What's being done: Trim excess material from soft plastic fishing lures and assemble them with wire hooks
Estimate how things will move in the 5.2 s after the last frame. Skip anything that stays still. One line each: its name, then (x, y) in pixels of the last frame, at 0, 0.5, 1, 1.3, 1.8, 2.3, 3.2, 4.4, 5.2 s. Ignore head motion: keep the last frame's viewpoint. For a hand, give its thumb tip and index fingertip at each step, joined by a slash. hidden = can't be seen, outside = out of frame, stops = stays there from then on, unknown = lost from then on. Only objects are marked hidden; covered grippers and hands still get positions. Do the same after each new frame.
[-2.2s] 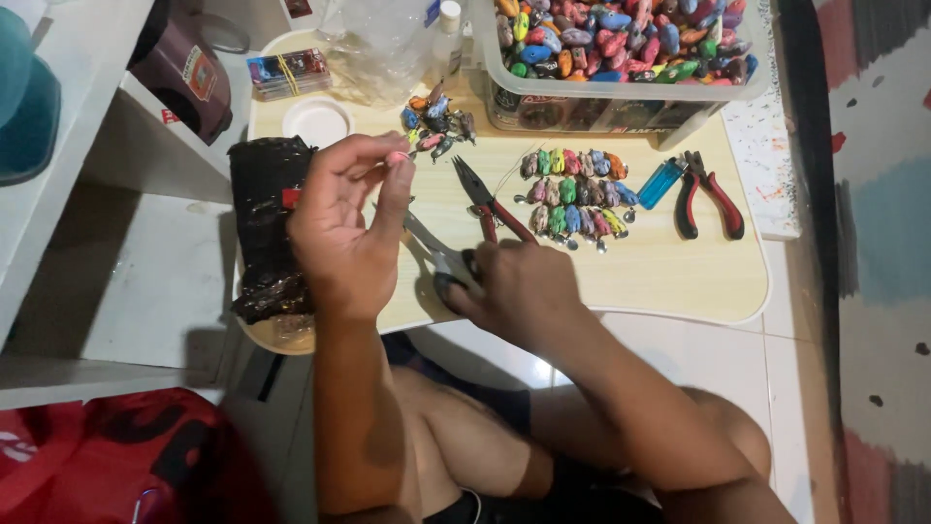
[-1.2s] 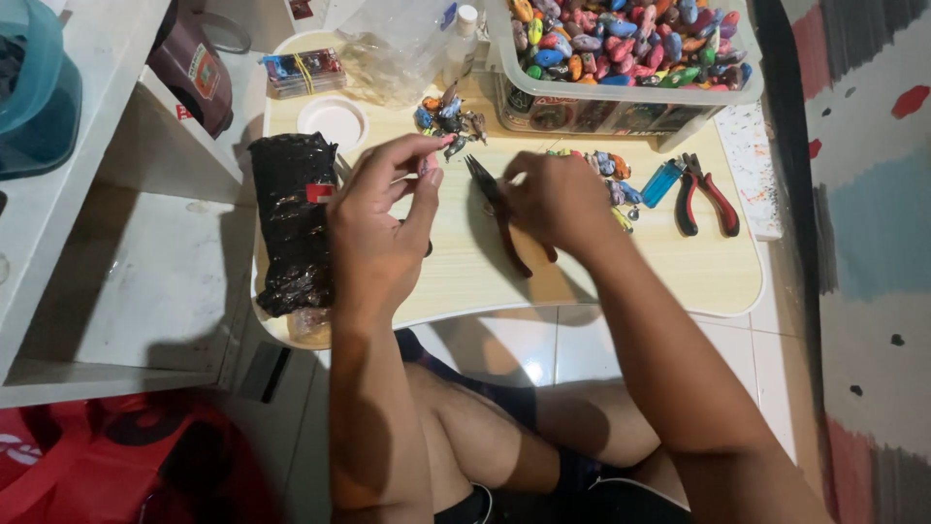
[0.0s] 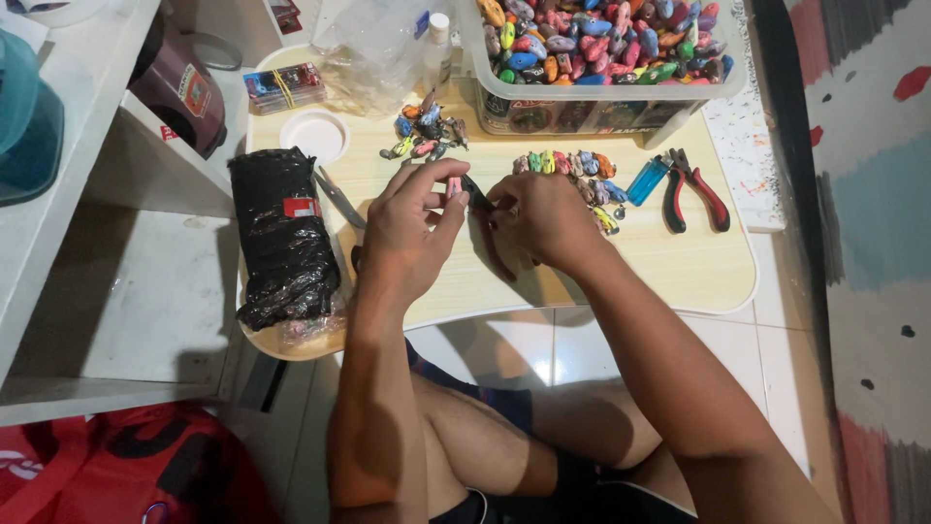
pink soft plastic lure: (454, 188) (480, 216) (558, 243) (566, 241) (550, 244) (571, 229) hidden (551, 234) hidden
wire hook with spinner blade: hidden (533, 206) (603, 237) (642, 223) (647, 228) (620, 223) (660, 215) (617, 236) (657, 252)
left hand: (460, 196)/(466, 168) (501, 215)/(498, 207) (584, 251)/(591, 235) (593, 241)/(595, 236) (579, 245)/(581, 258) (564, 215)/(576, 223) (603, 224)/(610, 230) (587, 223)/(586, 231) (622, 274)/(623, 242)
right hand: (503, 219)/(493, 203) (555, 208)/(540, 193) (591, 255)/(589, 242) (592, 249)/(592, 229) (633, 243)/(634, 236) (603, 256)/(611, 244) (618, 236)/(623, 233) (587, 252)/(575, 232) (664, 219)/(643, 213)

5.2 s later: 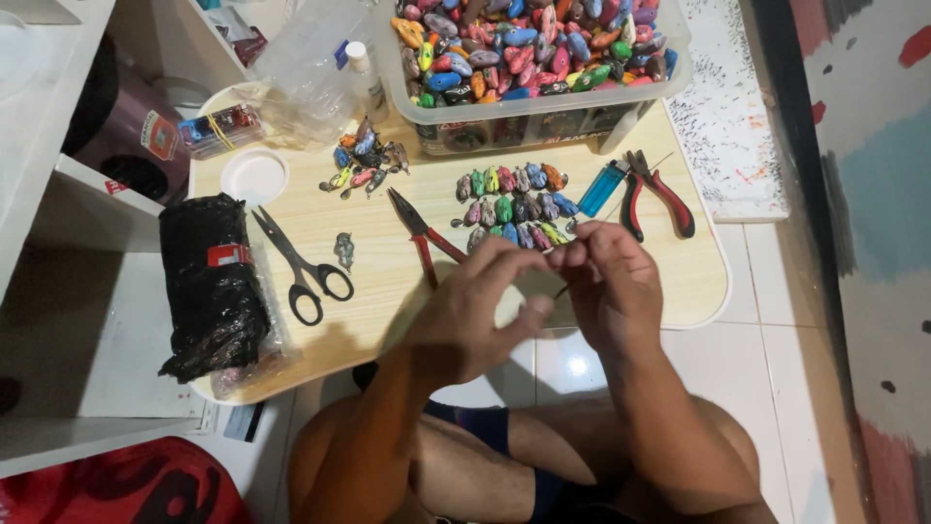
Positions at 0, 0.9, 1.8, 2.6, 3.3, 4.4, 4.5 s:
pink soft plastic lure: hidden (478, 240) (481, 238) (507, 259) (509, 265) (516, 265) (517, 265)
wire hook with spinner blade: (560, 288) (551, 248) (514, 276) (520, 277) (521, 283) stops
left hand: (541, 307)/(546, 270) (460, 229)/(470, 197) (452, 227)/(474, 205) (484, 249)/(507, 232) (492, 263)/(512, 248) stops
right hand: (601, 238)/(582, 231) (563, 266)/(554, 245) (525, 288)/(523, 267) (526, 286)/(525, 270) (527, 293)/(525, 278) stops

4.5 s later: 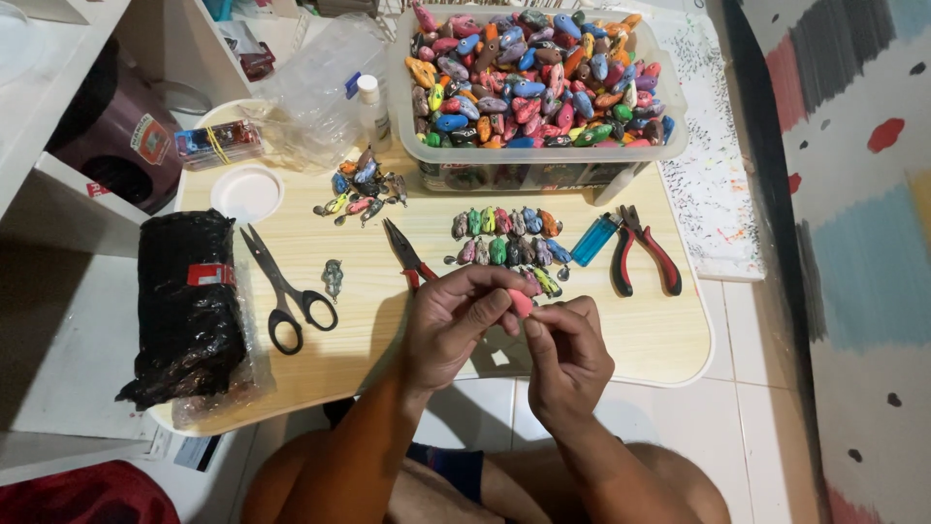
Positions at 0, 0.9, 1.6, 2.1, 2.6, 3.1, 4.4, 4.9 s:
pink soft plastic lure: (519, 303) (522, 305) (526, 305) (523, 315) (522, 307) (502, 288) (477, 278) (470, 280)
wire hook with spinner blade: (527, 319) hidden hidden hidden hidden hidden (489, 305) hidden
left hand: (502, 304)/(520, 288) (504, 296)/(523, 281) (507, 299)/(525, 285) (508, 307)/(522, 299) (507, 302)/(518, 296) (508, 293)/(496, 277) (477, 281)/(483, 255) (495, 288)/(453, 265)
right hand: (531, 327)/(530, 315) (531, 318)/(530, 307) (534, 320)/(533, 310) (530, 325)/(529, 316) (525, 317)/(525, 307) (513, 316)/(516, 300) (491, 322)/(491, 307) (484, 320)/(485, 310)

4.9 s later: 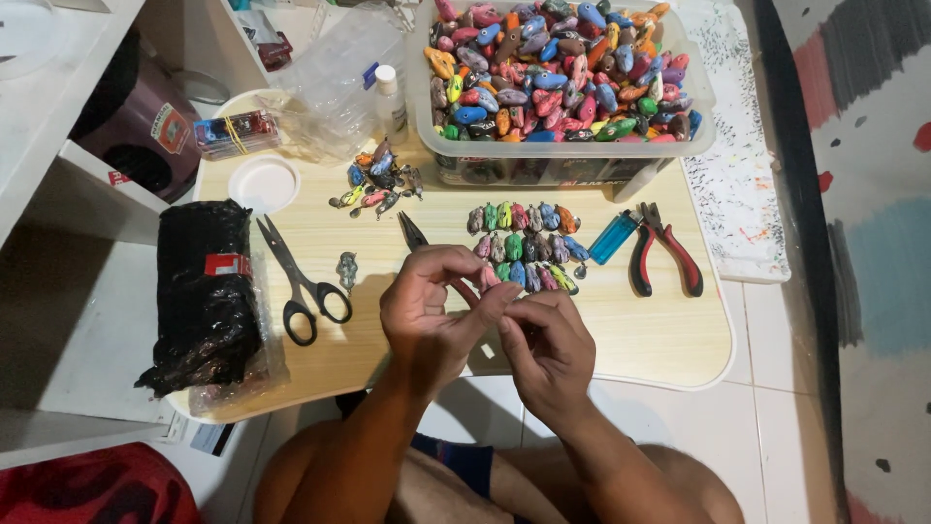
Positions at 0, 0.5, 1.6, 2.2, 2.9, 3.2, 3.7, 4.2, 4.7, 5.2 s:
pink soft plastic lure: (489, 278) (488, 268) (469, 263) (466, 259) (492, 281) (491, 281) (493, 283) (492, 282) (491, 284) (499, 289)
left hand: (514, 287)/(472, 263) (515, 276)/(492, 259) (446, 263)/(465, 242) (441, 256)/(464, 239) (472, 278)/(496, 274) (471, 277)/(494, 271) (475, 273)/(496, 264) (472, 271)/(494, 262) (472, 274)/(493, 265) (480, 280)/(497, 271)
right hand: (501, 318)/(502, 308) (503, 312)/(503, 300) (508, 301)/(507, 285) (503, 308)/(507, 292) (507, 307)/(511, 293) (507, 308)/(513, 294) stops

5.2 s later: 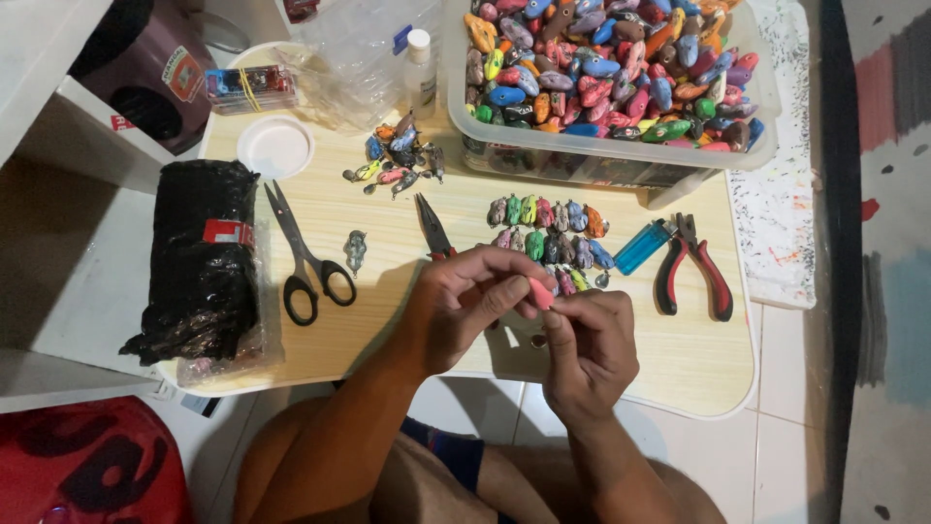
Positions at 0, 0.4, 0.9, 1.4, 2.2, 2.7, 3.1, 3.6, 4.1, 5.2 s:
pink soft plastic lure: (540, 294) (535, 294) (537, 293) (536, 289) (532, 298) (519, 281) (509, 269) (507, 259) (530, 270) (523, 259)
wire hook with spinner blade: (548, 310) (544, 313) (541, 318) (541, 313) (534, 307) (529, 304) (520, 299) (523, 292) (530, 292) (521, 290)
left hand: (523, 284)/(539, 274) (519, 283)/(537, 274) (522, 284)/(537, 276) (519, 288)/(531, 274) (516, 290)/(524, 279) (501, 273)/(519, 254) (488, 258)/(507, 239) (491, 261)/(498, 232) (530, 285)/(526, 258) (515, 273)/(519, 239)
right hand: (552, 313)/(552, 302) (547, 314)/(547, 305) (547, 312)/(547, 303) (544, 308)/(545, 297) (540, 308)/(540, 297) (533, 309)/(533, 292) (528, 311)/(530, 293) stops

